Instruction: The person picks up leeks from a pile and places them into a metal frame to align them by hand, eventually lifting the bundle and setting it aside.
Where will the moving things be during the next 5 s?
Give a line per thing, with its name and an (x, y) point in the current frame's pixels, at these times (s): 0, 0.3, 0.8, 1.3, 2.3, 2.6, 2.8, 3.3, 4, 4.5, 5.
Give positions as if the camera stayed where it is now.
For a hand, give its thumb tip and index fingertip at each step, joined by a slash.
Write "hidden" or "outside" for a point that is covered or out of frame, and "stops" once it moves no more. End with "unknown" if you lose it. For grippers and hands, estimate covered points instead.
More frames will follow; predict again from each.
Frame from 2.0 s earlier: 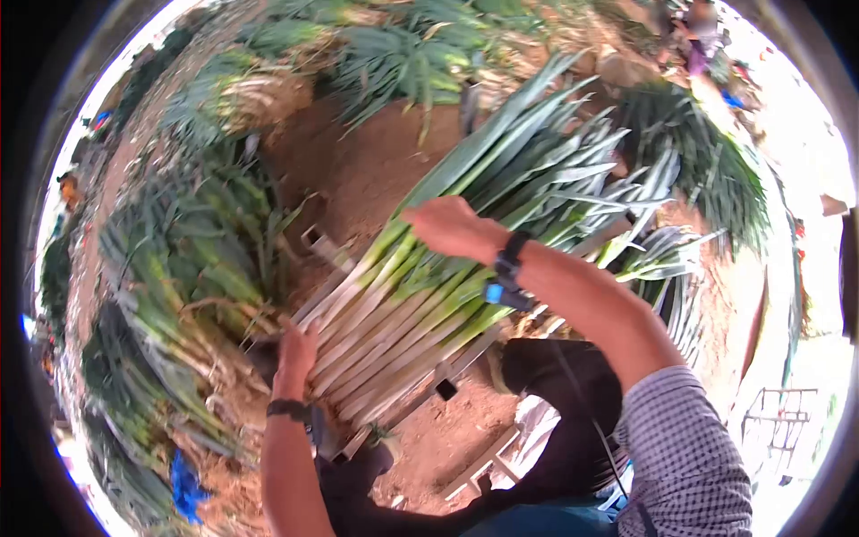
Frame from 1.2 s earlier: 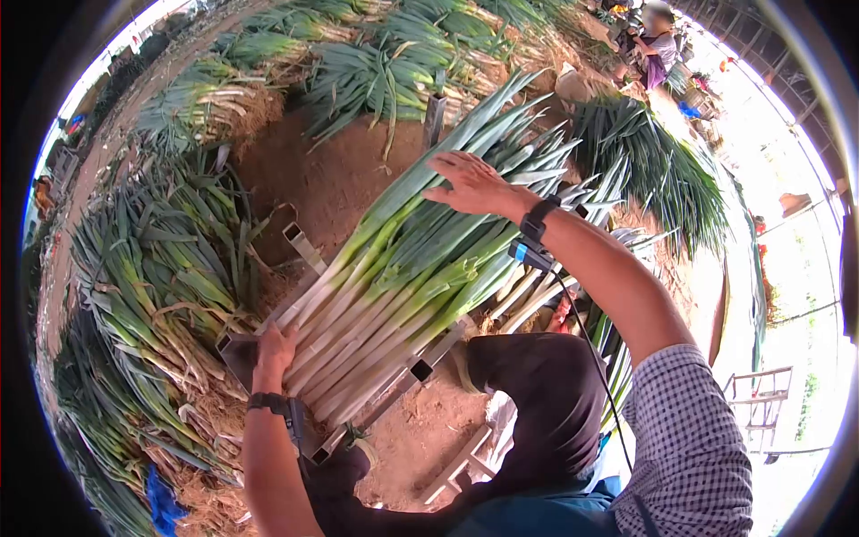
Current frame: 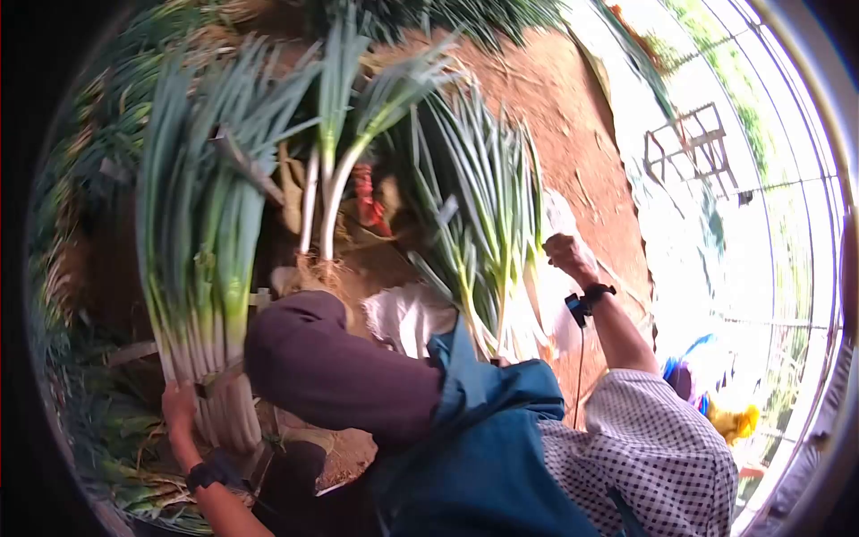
thick leek with long white stalk: hidden hidden hidden hidden hidden hidden hidden hidden (539, 304) (576, 280) (350, 290)
leek with long fanned leaves: hidden hidden (503, 262) (503, 262) (503, 262) (503, 262) (503, 262) (478, 272) (480, 276) (480, 276) hidden
left hand: (185, 381)/(180, 378) (189, 403)/(186, 396) (224, 399)/(212, 390) (232, 409)/(220, 400) (237, 429)/(220, 416) (236, 446)/(216, 432) (238, 442)/(217, 430) (248, 442)/(230, 428) (253, 438)/(238, 424) (261, 437)/(247, 415) (228, 481)/(180, 443)
right hand: (542, 245)/(543, 248) (543, 296)/(544, 304) (518, 272)/(522, 280) (566, 267)/(563, 271) (553, 297)/(556, 295) (510, 265)/(521, 261) (513, 268)/(515, 265) (481, 274)/(481, 273) (527, 300)/(532, 299) (571, 248)/(551, 261) (355, 253)/(327, 253)

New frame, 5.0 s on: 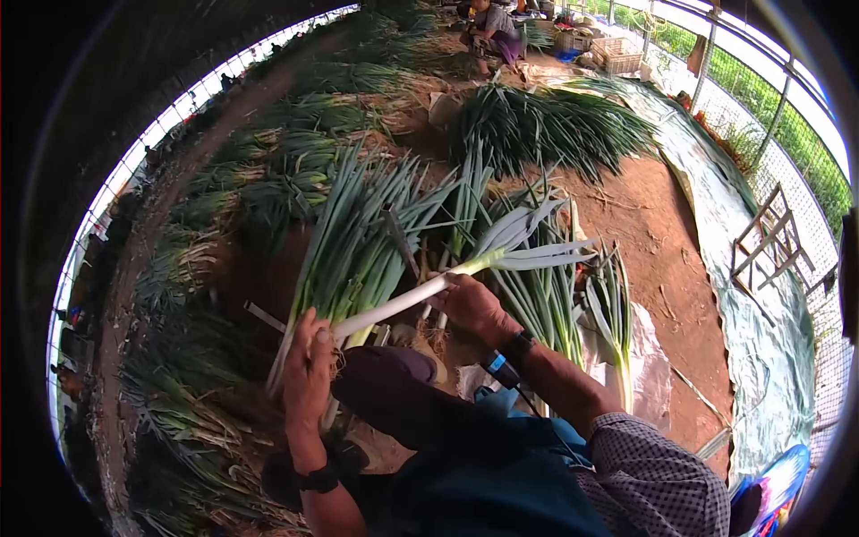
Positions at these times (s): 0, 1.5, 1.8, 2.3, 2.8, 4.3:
thick leek with long white stalk: (440, 283) (366, 282) (309, 234) (310, 321) (319, 331) hidden
left hand: (327, 336)/(313, 313) (268, 377)/(263, 359) (250, 370)/(246, 357) (266, 404)/(263, 397) (321, 364)/(308, 359) (342, 385)/(332, 374)
right hand: (449, 275)/(435, 273) (431, 244)/(424, 235) (356, 186)/(340, 182) (342, 275)/(338, 279) (349, 297)/(346, 298) (579, 268)/(583, 272)

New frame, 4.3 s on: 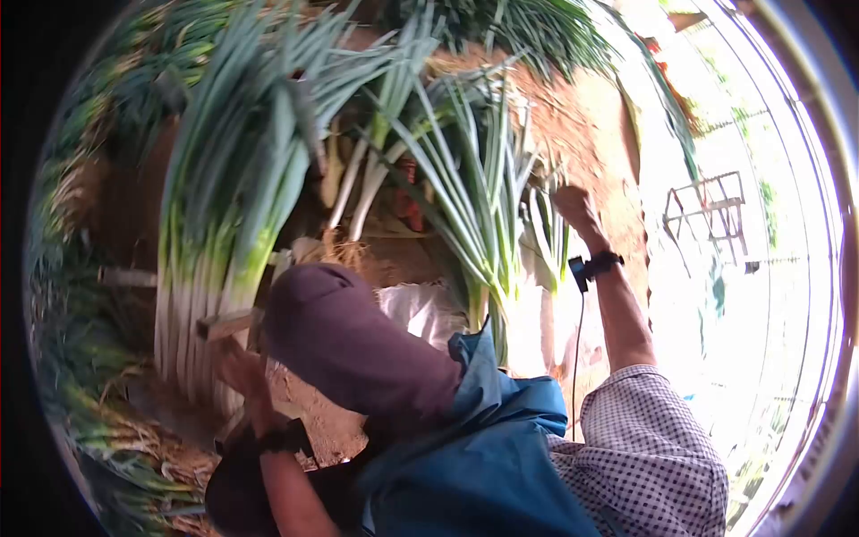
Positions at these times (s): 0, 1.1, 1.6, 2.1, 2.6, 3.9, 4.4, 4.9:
thick leek with broad leaves: (553, 282) (550, 303) (558, 250) (559, 30) (157, 154) (226, 274) (228, 285) (227, 283)
left hand: (242, 344)/(226, 333) (220, 381)/(192, 367) (240, 369)/(212, 355) (253, 359)/(222, 348) (250, 354)/(217, 348) stops
right hand: (553, 193)/(556, 197) (548, 313)/(554, 312) (572, 248)/(554, 247) (555, 29)/(543, 11) (127, 198)/(127, 201) (218, 300)/(200, 299) (216, 298)/(202, 304) (208, 290)/(196, 298)

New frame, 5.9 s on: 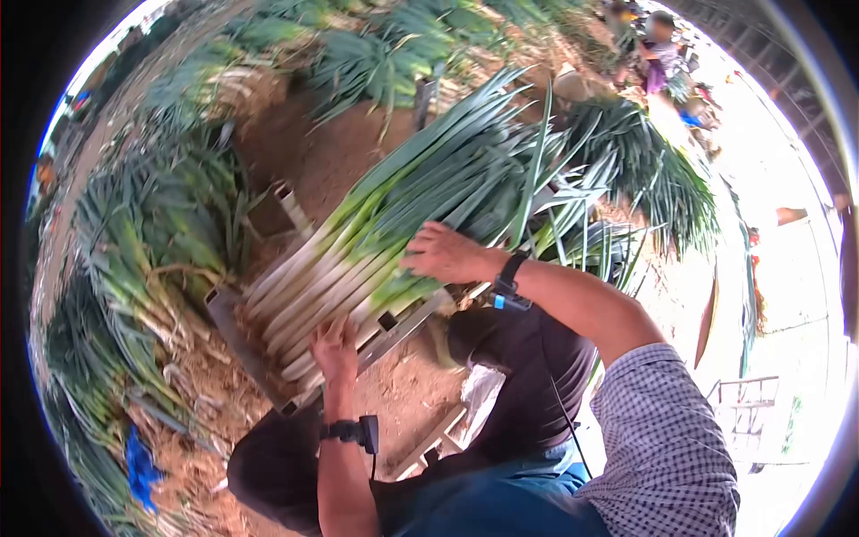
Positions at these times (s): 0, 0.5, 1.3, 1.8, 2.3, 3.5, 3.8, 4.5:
slender curved leek: hidden hidden hidden hidden (527, 278) (527, 278) (527, 278) (571, 279)
left hand: (352, 325)/(347, 316) (351, 325)/(342, 316) (359, 325)/(350, 315) (338, 336)/(330, 323) (324, 335)/(317, 320) (328, 360)/(320, 342) (334, 348)/(327, 328) (333, 347)/(325, 328)
right hand: (421, 271)/(410, 267) (506, 165)/(523, 165) (471, 217)/(473, 202) (470, 226)/(468, 209) (617, 430)/(613, 430) (548, 325)/(549, 325) (539, 276)/(542, 288) (571, 276)/(569, 280)

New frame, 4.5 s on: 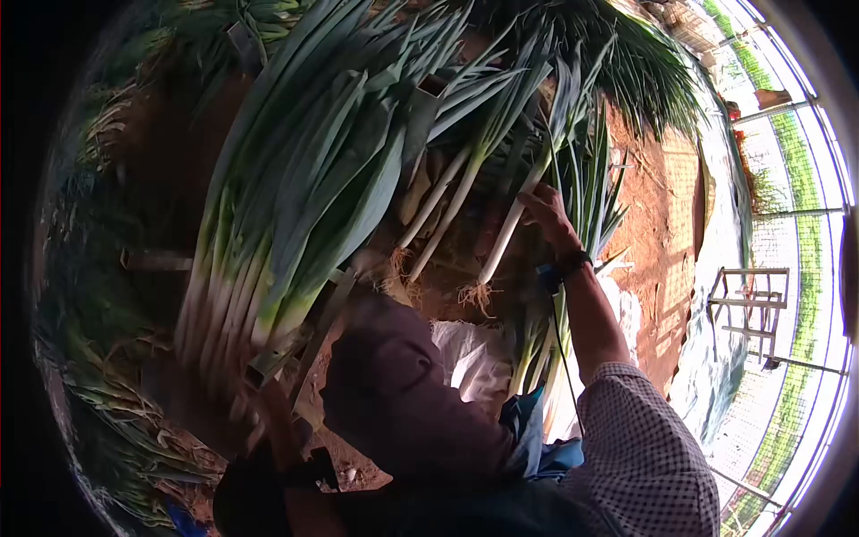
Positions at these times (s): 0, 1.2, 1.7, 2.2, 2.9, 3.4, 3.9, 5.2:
leek with long fanned leaves: (574, 362) (574, 362) (574, 362) (604, 343) (697, 79) (169, 278) (215, 345) (234, 288)
slender curved leek: (525, 196) (516, 211) stops
left hand: (263, 369)/(247, 352) (261, 372)/(249, 356) (255, 366)/(244, 349) (257, 363)/(246, 347) (262, 362)/(248, 348) (258, 364)/(242, 354) (253, 368)/(235, 364) (264, 324)/(243, 309)
right hand: (522, 195)/(520, 199) (507, 174)/(505, 175) (585, 397)/(586, 398) (600, 351)/(603, 326) (669, 87)/(669, 74) (185, 267)/(173, 250) (228, 348)/(226, 339) (274, 287)/(262, 267)

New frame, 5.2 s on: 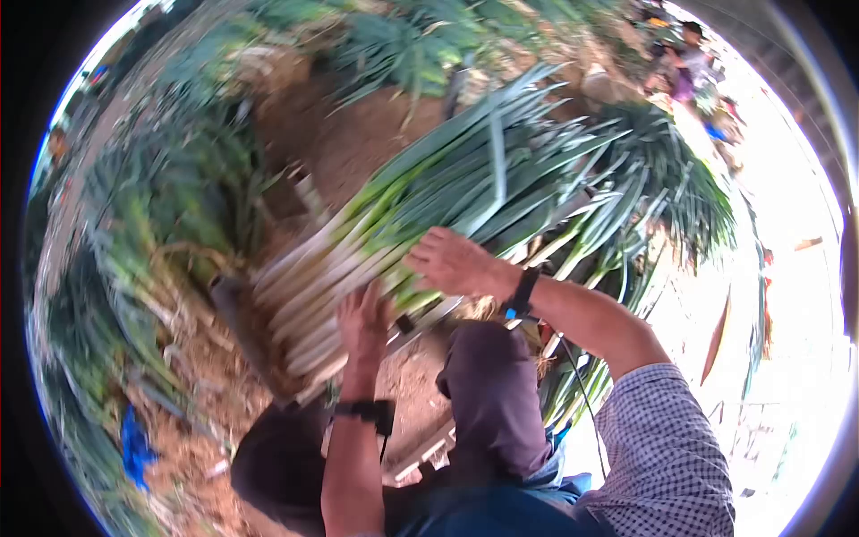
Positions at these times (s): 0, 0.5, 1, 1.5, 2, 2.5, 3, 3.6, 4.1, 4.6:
long leek with green leaves: hidden hidden hidden (587, 413) (587, 413) (608, 392) (647, 266) (528, 58) (392, 253) (388, 261)
left hand: (389, 299)/(378, 278) (385, 294)/(375, 276) (380, 307)/(367, 281) (368, 302)/(357, 283) (366, 308)/(352, 284) (371, 314)/(352, 286) (402, 322)/(378, 290) (386, 309)/(368, 289) (383, 313)/(361, 292) (371, 296)/(358, 279)
right hand: (425, 273)/(422, 253) (491, 210)/(502, 186) (490, 213)/(494, 194) (631, 405)/(629, 410) (582, 424)/(583, 430) (622, 383)/(625, 368) (654, 281)/(660, 267) (557, 98)/(556, 68) (387, 261)/(388, 246) (394, 265)/(403, 259)

